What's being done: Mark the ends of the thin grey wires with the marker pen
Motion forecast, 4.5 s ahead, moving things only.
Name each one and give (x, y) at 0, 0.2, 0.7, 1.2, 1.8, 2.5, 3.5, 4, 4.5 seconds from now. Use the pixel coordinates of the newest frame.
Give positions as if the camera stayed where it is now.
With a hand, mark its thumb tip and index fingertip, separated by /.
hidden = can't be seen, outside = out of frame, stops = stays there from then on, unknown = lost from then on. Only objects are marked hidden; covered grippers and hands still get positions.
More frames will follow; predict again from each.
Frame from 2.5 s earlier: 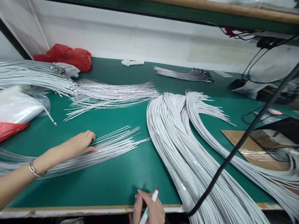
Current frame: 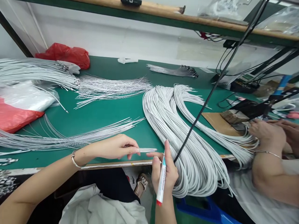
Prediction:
white marker pen with red end: (162, 179) (164, 181) (166, 177) (161, 175) (158, 183) (164, 178) (167, 171) (160, 178) (175, 170)
small bunch of thin grey wires: (143, 150) (143, 150) (141, 158) (142, 159) (147, 147) (149, 147) (149, 153) (149, 148) (141, 148)
left hand: (142, 151)/(137, 158) (142, 150)/(136, 159) (142, 156)/(137, 162) (144, 160)/(138, 168) (151, 149)/(144, 158) (152, 151)/(146, 160) (151, 155)/(142, 163) (154, 150)/(150, 161) (147, 149)/(139, 156)
right hand: (151, 156)/(164, 140) (153, 155)/(158, 140) (148, 154)/(149, 169) (144, 153)/(146, 167) (149, 156)/(153, 143) (155, 154)/(153, 142) (155, 150)/(152, 160) (150, 156)/(152, 143) (171, 158)/(160, 148)

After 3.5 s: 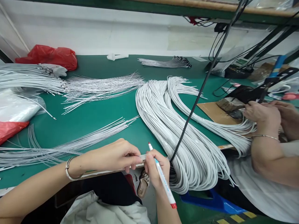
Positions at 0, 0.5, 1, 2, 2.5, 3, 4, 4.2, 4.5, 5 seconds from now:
white marker pen with red end: (162, 176) (156, 185) (171, 173) (161, 170) (160, 174) (159, 172) (158, 174) (160, 173) (151, 182) (162, 168)
small bunch of thin grey wires: (142, 158) (142, 152) (136, 151) (141, 157) (141, 160) (141, 152) (139, 159) (140, 154) (139, 149) (137, 151)
left hand: (143, 160)/(135, 170) (146, 155)/(143, 166) (142, 151)/(134, 159) (140, 158)/(136, 168) (140, 159)/(134, 169) (142, 154)/(138, 162) (141, 162)/(139, 168) (141, 156)/(137, 164) (143, 151)/(139, 159) (139, 153)/(135, 158)
right hand: (148, 153)/(146, 164) (144, 160)/(145, 146) (167, 160)/(155, 149) (142, 154)/(145, 166) (143, 155)/(146, 167) (144, 157)/(142, 154) (141, 156)/(144, 168) (148, 154)/(143, 150) (143, 158)/(145, 144) (150, 152)/(148, 155)

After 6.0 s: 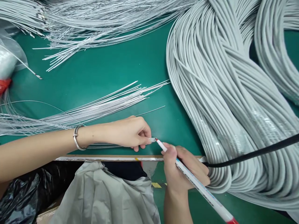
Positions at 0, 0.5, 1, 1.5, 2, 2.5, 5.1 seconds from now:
white marker pen with red end: (195, 181) (197, 182) (198, 185) (209, 191) hidden (205, 191) hidden
small bunch of thin grey wires: (150, 140) (151, 140) (151, 140) (151, 142) (174, 195) (149, 137) outside
right hand: (168, 144)/(160, 145) (171, 146)/(162, 145) (169, 146)/(162, 149) (212, 168)/(208, 148) (233, 213)/(225, 204) (181, 155)/(180, 156) unknown

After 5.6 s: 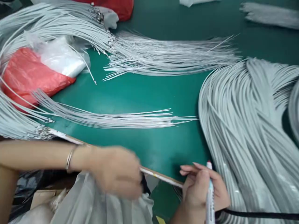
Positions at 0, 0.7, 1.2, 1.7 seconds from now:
white marker pen with red end: (210, 194) outside outside outside
left hand: (148, 152)/(146, 155) (125, 177)/(132, 175) (134, 130)/(138, 112) (167, 172)/(189, 160)
right hand: (201, 168)/(195, 164) outside/(171, 223) outside outside

